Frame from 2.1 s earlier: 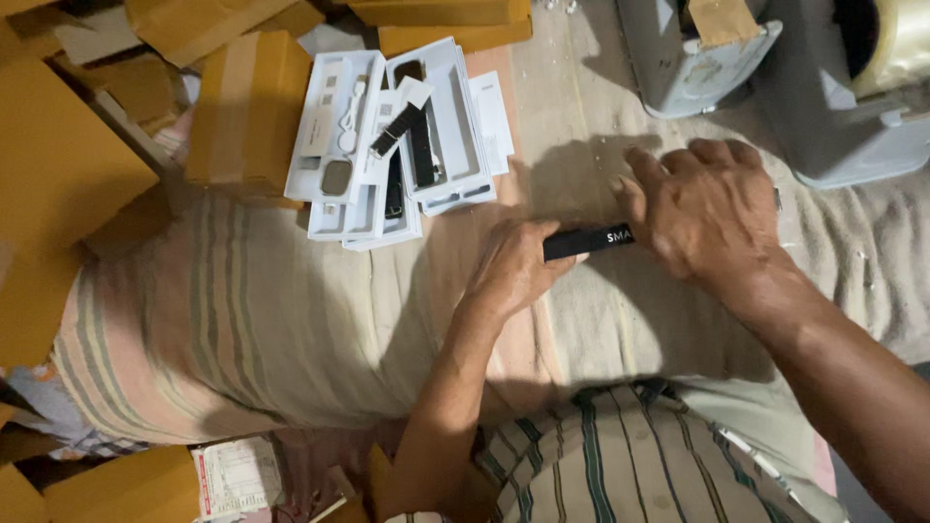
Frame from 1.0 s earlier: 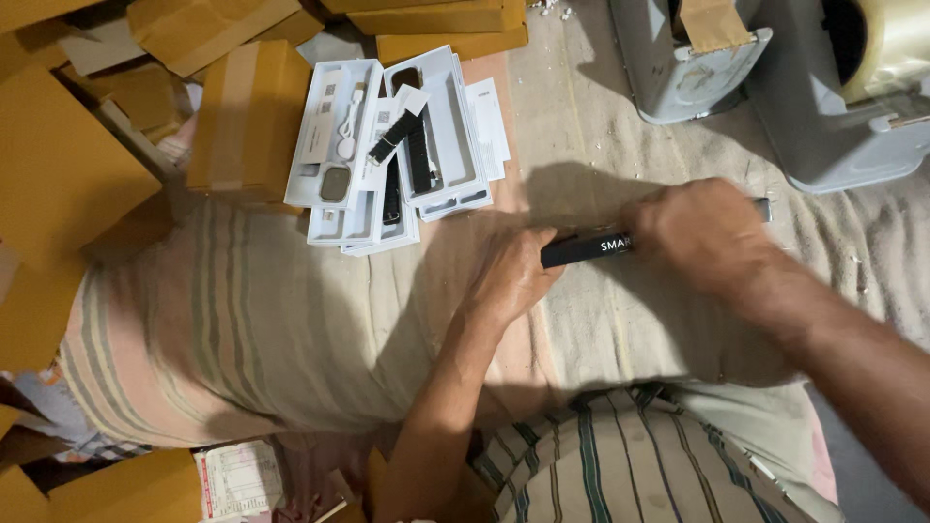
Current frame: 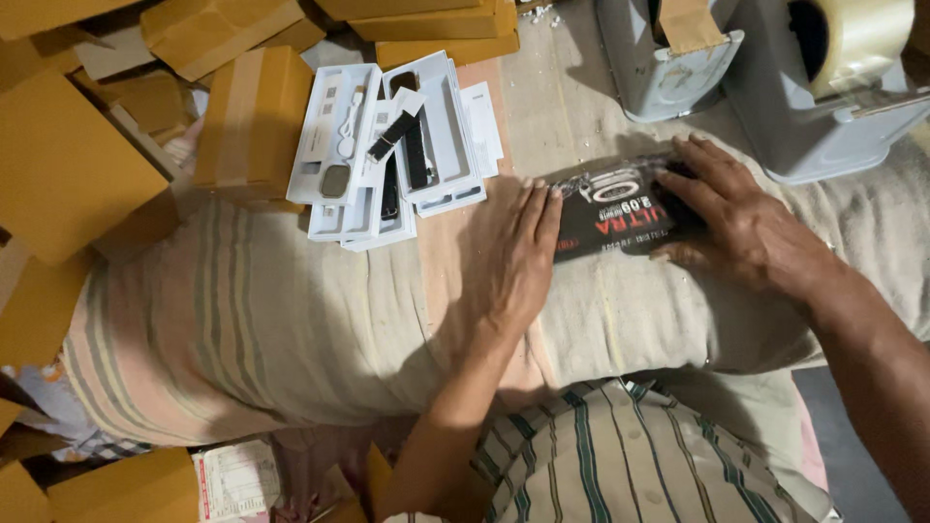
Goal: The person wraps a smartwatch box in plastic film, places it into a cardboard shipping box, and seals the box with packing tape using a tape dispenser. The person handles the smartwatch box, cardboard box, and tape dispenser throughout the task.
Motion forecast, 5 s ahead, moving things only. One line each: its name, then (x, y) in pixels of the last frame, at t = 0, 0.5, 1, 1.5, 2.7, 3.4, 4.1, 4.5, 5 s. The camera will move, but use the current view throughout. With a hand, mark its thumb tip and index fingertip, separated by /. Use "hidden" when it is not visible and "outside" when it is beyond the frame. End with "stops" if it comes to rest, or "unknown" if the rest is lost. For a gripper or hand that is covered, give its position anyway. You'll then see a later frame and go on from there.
black smartwatch box: (639, 208) (646, 192) (678, 213) (676, 211) (697, 206) (689, 195) (674, 174) (668, 181) (648, 176)
left hand: (540, 233)/(552, 194) (581, 197)/(560, 166) (582, 219)/(573, 173) (574, 223)/(572, 175) (599, 210)/(550, 157) (621, 271)/(618, 184) (614, 219)/(601, 195) (615, 221)/(592, 194) (589, 222)/(565, 208)
right hand: (665, 265)/(661, 172) (685, 217)/(685, 161) (608, 234)/(618, 183) (685, 193)/(693, 127) (592, 218)/(595, 147) (629, 209)/(652, 163) (661, 115)/(692, 127) (568, 160)/(605, 154) (757, 176)/(835, 101)

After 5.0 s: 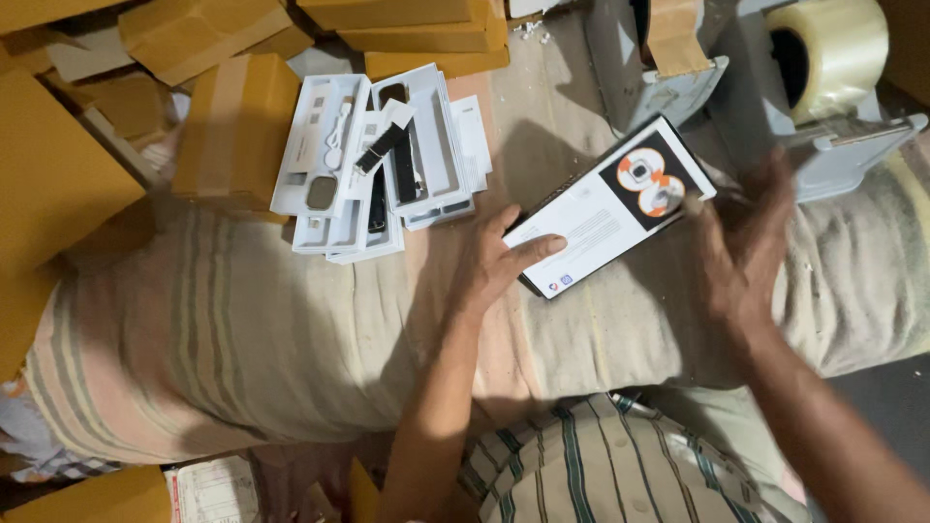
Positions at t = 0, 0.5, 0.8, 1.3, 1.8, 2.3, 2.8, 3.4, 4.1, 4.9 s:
black smartwatch box: (609, 208) (621, 196) (632, 218) (615, 233) (584, 244) (584, 244) (584, 244) (584, 244) (584, 244) (597, 227)
strip of clear tape: hidden hidden hidden hidden hidden (821, 145) (834, 191) (819, 209) (801, 213) (620, 302)
left hand: (560, 245)/(542, 233) (448, 245)/(459, 208) (609, 260)/(578, 170) (578, 289)/(561, 200) (710, 125)/(670, 170) (802, 65)/(758, 126) (794, 111)/(770, 137) (774, 132)/(756, 138) (808, 199)/(784, 219) (610, 297)/(610, 275)
right hand: (686, 211)/(742, 156) (614, 245)/(606, 203) (632, 269)/(664, 189) (619, 281)/(623, 194) (897, 130)/outside (835, 142)/(878, 95) (875, 212)/(919, 188) (856, 237)/(894, 209) (808, 230)/(848, 208) (640, 317)/(660, 297)

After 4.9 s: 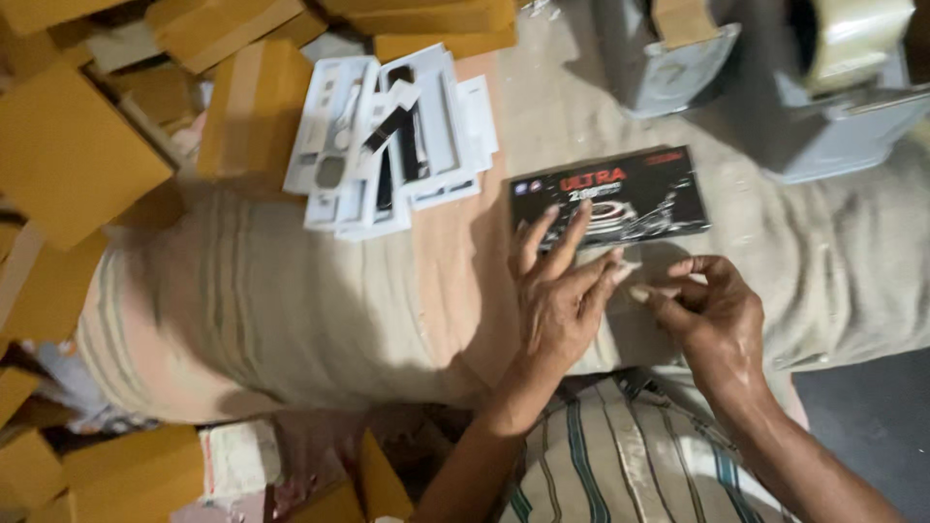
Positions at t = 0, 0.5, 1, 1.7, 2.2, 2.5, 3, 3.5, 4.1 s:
black smartwatch box: (607, 200) (617, 195) (622, 200) (623, 205) (623, 200) (624, 202) (622, 200) (626, 201) (632, 192)
strip of clear tape: (634, 279) (621, 249) (618, 252) (614, 260) (608, 258) (605, 260) (605, 262) (611, 263) (610, 216)
left hand: (621, 273)/(622, 251) (615, 242)/(611, 220) (610, 240)/(610, 217) (611, 246)/(587, 200) (634, 226)/(566, 174) (610, 214)/(551, 179) (613, 226)/(557, 171) (584, 277)/(608, 193) (564, 237)/(594, 176)
right hand: (656, 294)/(678, 274) (634, 258)/(665, 267) (628, 262)/(657, 273) (627, 270)/(660, 278) (627, 275)/(656, 269) (626, 279)/(650, 264) (629, 280)/(651, 260) (632, 277)/(660, 252) (630, 225)/(672, 207)

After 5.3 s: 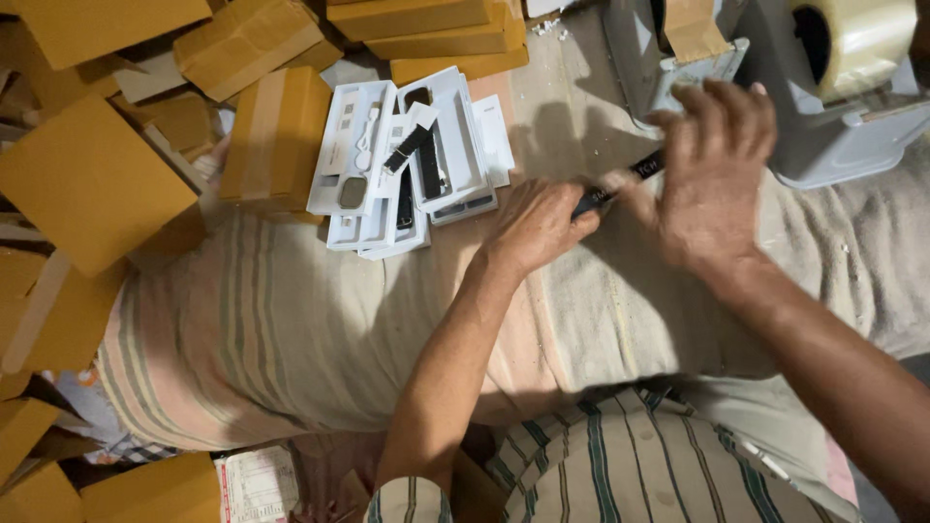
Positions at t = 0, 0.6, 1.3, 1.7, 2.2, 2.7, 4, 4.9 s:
black smartwatch box: (636, 173) (638, 177) (633, 176) (622, 172) (621, 165) (619, 172) (645, 228) (650, 225)
left hand: (596, 213)/(581, 204) (627, 207)/(594, 191) (633, 193)/(595, 193) (602, 197)/(574, 193) (599, 183)/(572, 181) (594, 190)/(574, 184) (593, 307)/(519, 201) (571, 217)/(566, 241)
right hand: (611, 183)/(665, 128) (652, 139)/(661, 145) (656, 129)/(658, 133) (628, 187)/(644, 144) (623, 181)/(647, 135) (634, 177)/(644, 139) (582, 254)/(600, 185) (704, 193)/(727, 159)

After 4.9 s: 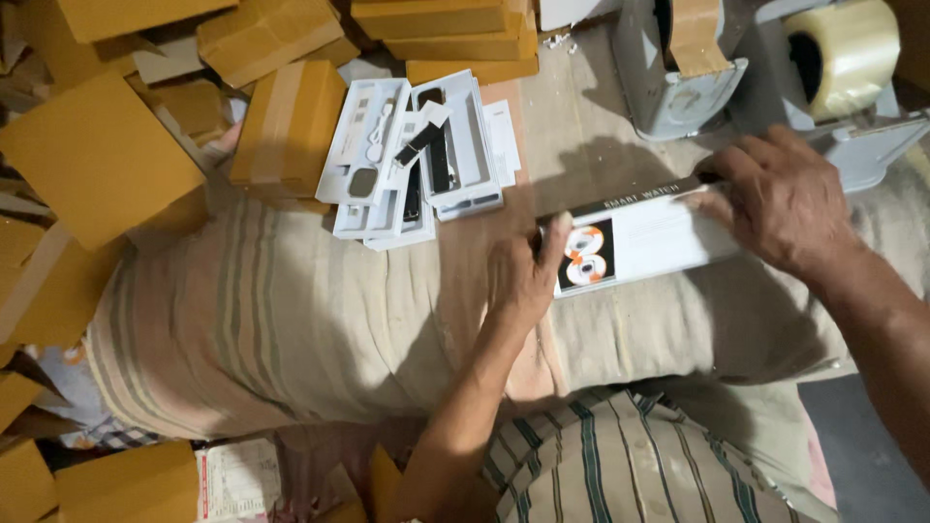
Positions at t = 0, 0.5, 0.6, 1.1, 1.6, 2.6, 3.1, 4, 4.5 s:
black smartwatch box: (645, 235) (616, 251) (615, 250) (622, 259) (619, 254) (634, 251) (648, 255) (635, 241) (640, 255)
left hand: (571, 223)/(563, 247) (483, 220)/(517, 207) (485, 229)/(513, 216) (494, 236)/(497, 232) (487, 235)/(512, 240) (545, 229)/(548, 227) (655, 314)/(604, 212) (596, 289)/(577, 233) (569, 225)/(550, 207)
right hand: (697, 208)/(720, 177) (515, 258)/(531, 200) (515, 263)/(534, 205) (660, 231)/(697, 172) (525, 255)/(542, 227) (541, 329)/(551, 220) (636, 312)/(655, 195) (679, 277)/(702, 220) (659, 216)/(689, 193)

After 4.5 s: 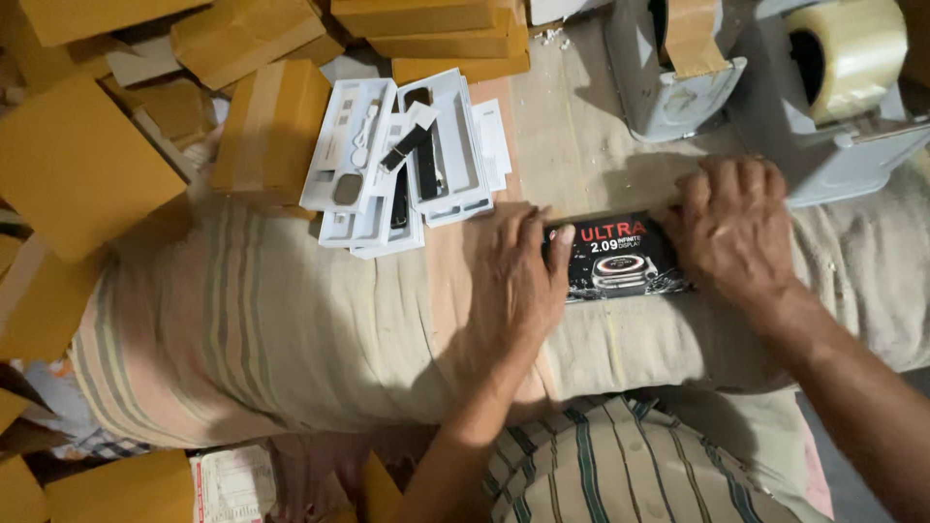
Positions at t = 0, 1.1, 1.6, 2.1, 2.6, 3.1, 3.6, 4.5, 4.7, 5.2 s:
black smartwatch box: (636, 254) (626, 232) (624, 245) (630, 239) (629, 240) (623, 228) (632, 228) (615, 228) stops
left hand: (564, 225)/(544, 206) (619, 312)/(593, 182) (624, 319)/(580, 195) (559, 278)/(543, 184) (613, 283)/(575, 201) (588, 276)/(550, 226) (622, 216)/(604, 180) (656, 293)/(615, 180) (653, 281)/(614, 174) (661, 282)/(617, 173)
right hand: (656, 213)/(686, 190) (618, 284)/(621, 186) (622, 302)/(630, 199) (532, 311)/(530, 234) (619, 305)/(639, 187) (655, 272)/(678, 211) (554, 256)/(550, 191) outside outside outside

